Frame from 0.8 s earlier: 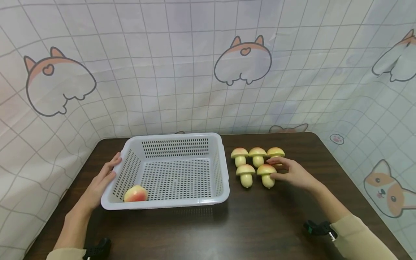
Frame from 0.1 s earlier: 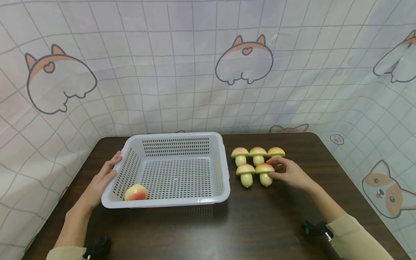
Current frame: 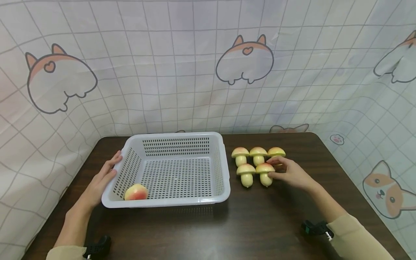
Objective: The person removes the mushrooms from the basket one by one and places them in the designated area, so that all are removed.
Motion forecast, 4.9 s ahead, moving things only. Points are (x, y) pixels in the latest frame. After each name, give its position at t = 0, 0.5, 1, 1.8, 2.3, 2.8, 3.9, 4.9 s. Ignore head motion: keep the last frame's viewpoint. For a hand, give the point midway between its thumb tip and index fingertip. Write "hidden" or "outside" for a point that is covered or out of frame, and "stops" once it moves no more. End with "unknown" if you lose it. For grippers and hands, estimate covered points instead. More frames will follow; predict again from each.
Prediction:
yellow toy mushroom with red cap: (136, 193) (136, 193) (136, 193) (136, 193) (136, 193) (145, 193) (169, 192) (175, 169)
right hand: (265, 166) (260, 152) (213, 139) (149, 173) (146, 184) (150, 187) (165, 193) (170, 168)

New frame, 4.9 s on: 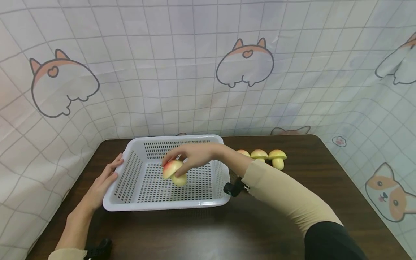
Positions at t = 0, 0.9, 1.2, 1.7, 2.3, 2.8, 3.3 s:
yellow toy mushroom with red cap: (175, 172) (247, 164) (268, 166) (290, 173) (289, 177) (284, 176) (283, 176)
right hand: (170, 171) (244, 160) (265, 161) (284, 166) (282, 169) stops

